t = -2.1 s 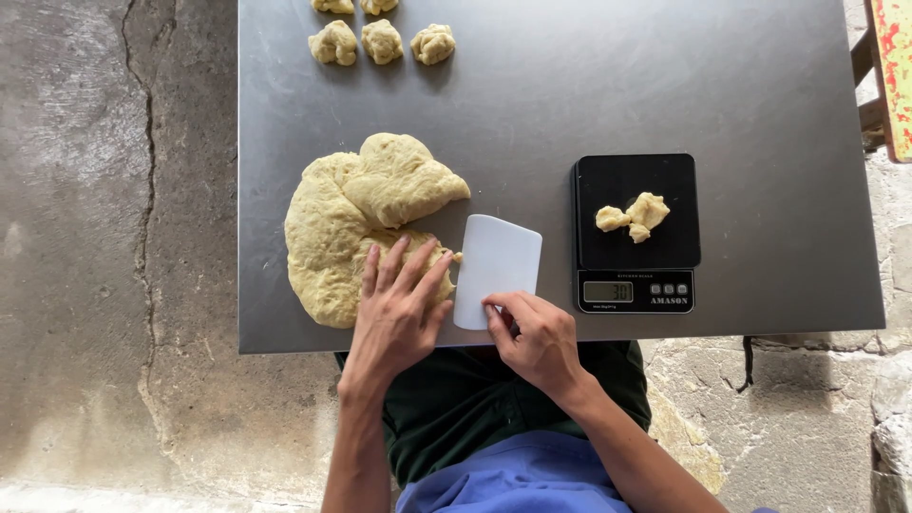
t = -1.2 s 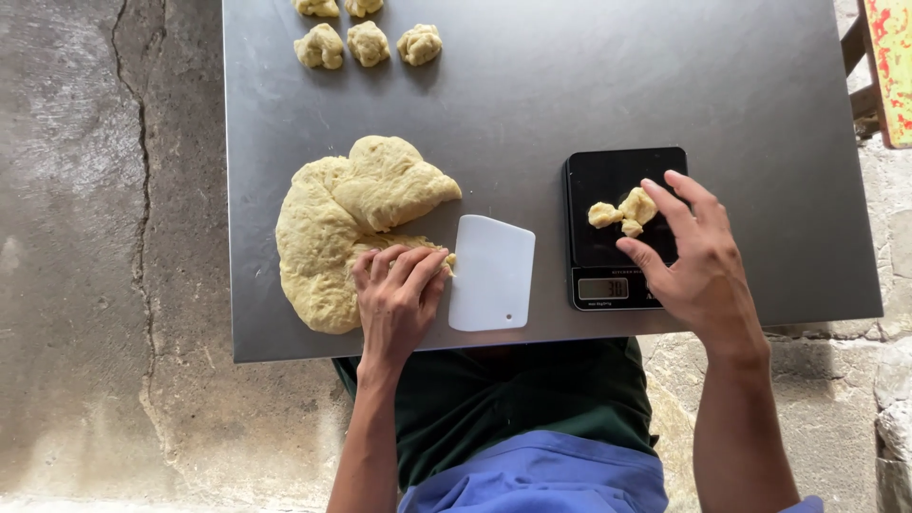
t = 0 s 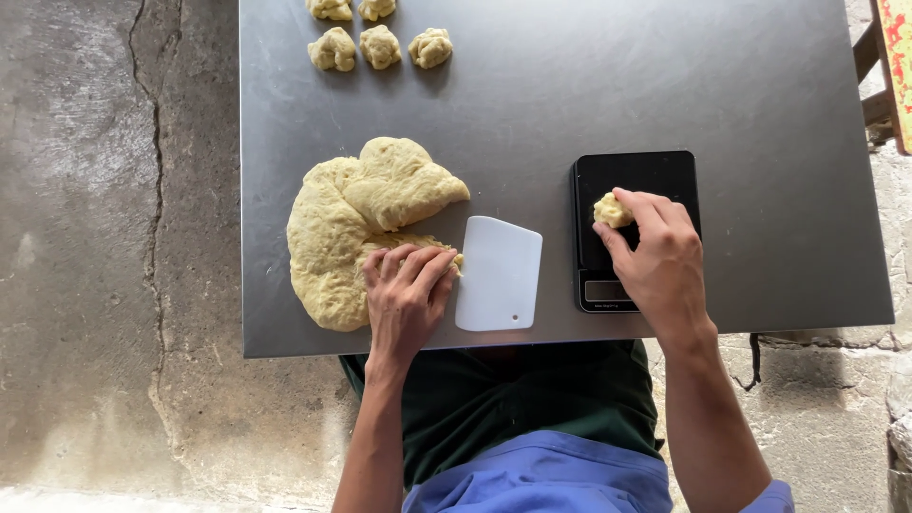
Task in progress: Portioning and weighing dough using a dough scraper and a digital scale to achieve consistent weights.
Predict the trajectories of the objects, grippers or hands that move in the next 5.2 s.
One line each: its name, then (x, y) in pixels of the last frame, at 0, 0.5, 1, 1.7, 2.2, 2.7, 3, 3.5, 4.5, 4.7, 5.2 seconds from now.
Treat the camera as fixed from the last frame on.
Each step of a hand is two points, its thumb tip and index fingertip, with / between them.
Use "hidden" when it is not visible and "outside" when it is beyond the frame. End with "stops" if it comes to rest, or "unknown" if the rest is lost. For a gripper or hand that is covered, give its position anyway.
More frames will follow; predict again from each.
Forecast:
white plastic dough scraper: (499, 274) (499, 274) (499, 274) (499, 274) (499, 274) (499, 274) (499, 274) (499, 274) (499, 268) (502, 282) (587, 314)
lumpy yellow dough ball: (614, 209) (597, 246) (509, 302) (495, 297) (454, 273) (392, 74) outside outside stops
left hand: (454, 266)/(456, 253) (477, 305)/(465, 264) (501, 306)/(497, 280) (497, 310)/(494, 278) (460, 284)/(446, 248) (394, 76)/(391, 46) (407, 1)/(399, 0) outside/(408, 3) (463, 253)/(468, 218) (451, 302)/(445, 238) (438, 267)/(440, 244)
right hand: (598, 224)/(617, 193) (597, 257)/(607, 229) (517, 321)/(520, 287) (511, 323)/(497, 292) (505, 324)/(497, 293) (511, 318)/(497, 309) (511, 319)/(498, 311) (512, 319)/(498, 313) (472, 351)/(476, 276) (500, 333)/(484, 301) (626, 351)/(618, 324)

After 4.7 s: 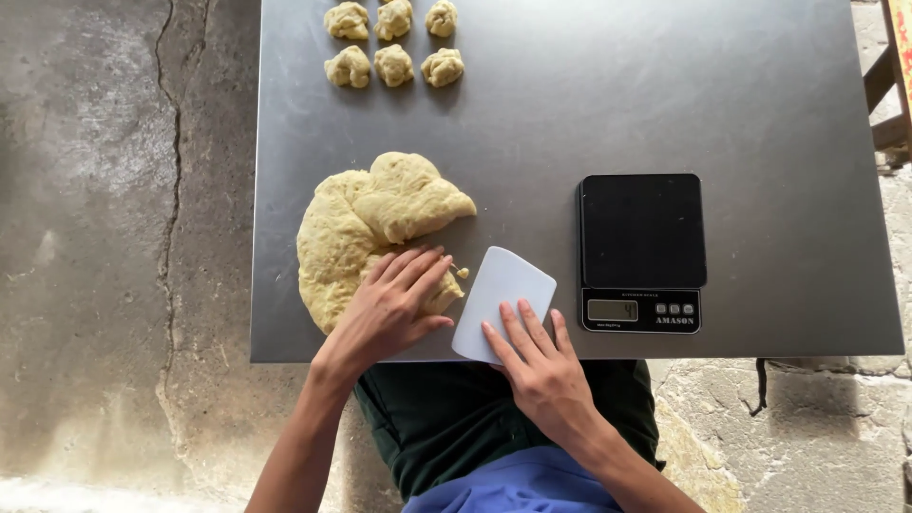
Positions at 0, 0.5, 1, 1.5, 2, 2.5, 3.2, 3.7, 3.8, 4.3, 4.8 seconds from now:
white plastic dough scraper: (503, 305) (585, 342) (598, 345) (618, 342) (651, 335) (639, 338) (531, 306) (513, 306) (507, 306) (495, 284) (490, 258)
left hand: (452, 323)/(449, 259) (440, 288)/(443, 266) (473, 281)/(477, 270) (510, 301)/(513, 273) (512, 284)/(515, 267) (497, 301)/(500, 265) (474, 309)/(473, 282) (471, 307)/(478, 295) stops
right hand: (499, 356)/(485, 323) (622, 381)/(615, 353) (646, 369)/(632, 350) (647, 368)/(662, 334) (675, 358)/(696, 328) (683, 344)/(687, 330) (535, 324)/(551, 264) (520, 319)/(523, 252) (514, 319)/(517, 255) (501, 318)/(495, 248) (496, 288)/(493, 225)

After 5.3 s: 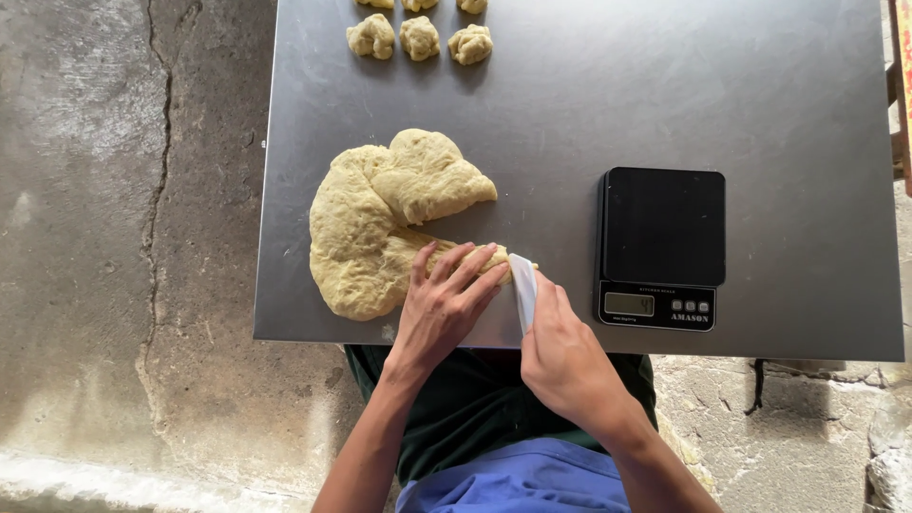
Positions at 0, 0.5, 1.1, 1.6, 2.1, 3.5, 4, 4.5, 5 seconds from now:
white plastic dough scraper: (524, 296) (512, 254) (512, 243) (522, 292) (514, 280) (472, 313) (473, 310) (472, 309) (488, 311)
small yellow dough piece: hidden hidden hidden (524, 247) (524, 247) (527, 258) (563, 256) (660, 224) (659, 223)
left hand: (494, 279)/(505, 267) (496, 287)/(503, 271) (495, 287)/(502, 271) (497, 285)/(502, 270) (495, 285)/(500, 269) (441, 309)/(410, 255) (440, 307)/(406, 255) (442, 306)/(408, 254) (466, 313)/(460, 297)
right hand: (535, 330)/(529, 269) (523, 286)/(512, 236) (521, 275)/(514, 226) (535, 325)/(523, 277) (527, 311)/(516, 268) (526, 284)/(531, 241) (570, 269)/(568, 246) (668, 254)/(672, 211) (496, 329)/(508, 348)

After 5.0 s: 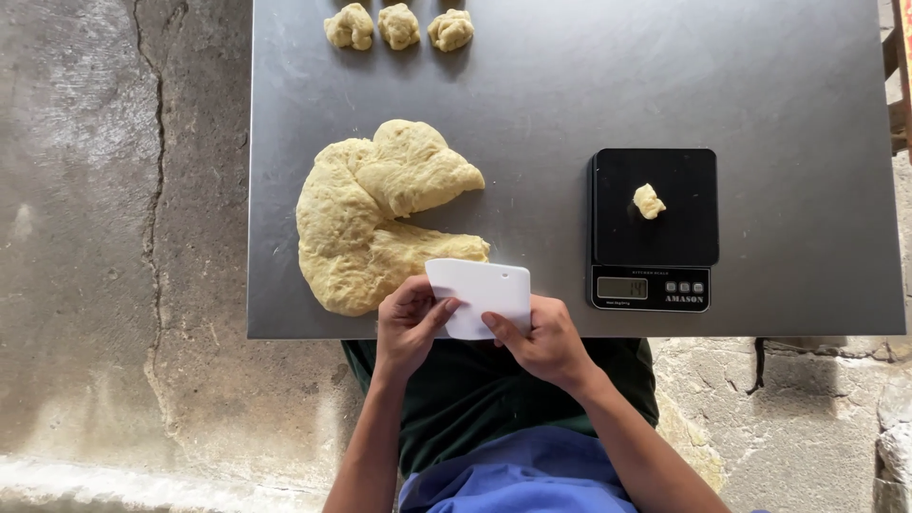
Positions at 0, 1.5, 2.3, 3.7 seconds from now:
white plastic dough scraper: (479, 299) (563, 333) (587, 321) (584, 315)
left hand: (457, 301)/(451, 286) (509, 254)/(506, 248) (511, 258)/(523, 235) (488, 265)/(487, 250)
right hand: (488, 316)/(501, 335) (561, 358)/(552, 372) (583, 347)/(570, 348) (577, 341)/(567, 347)

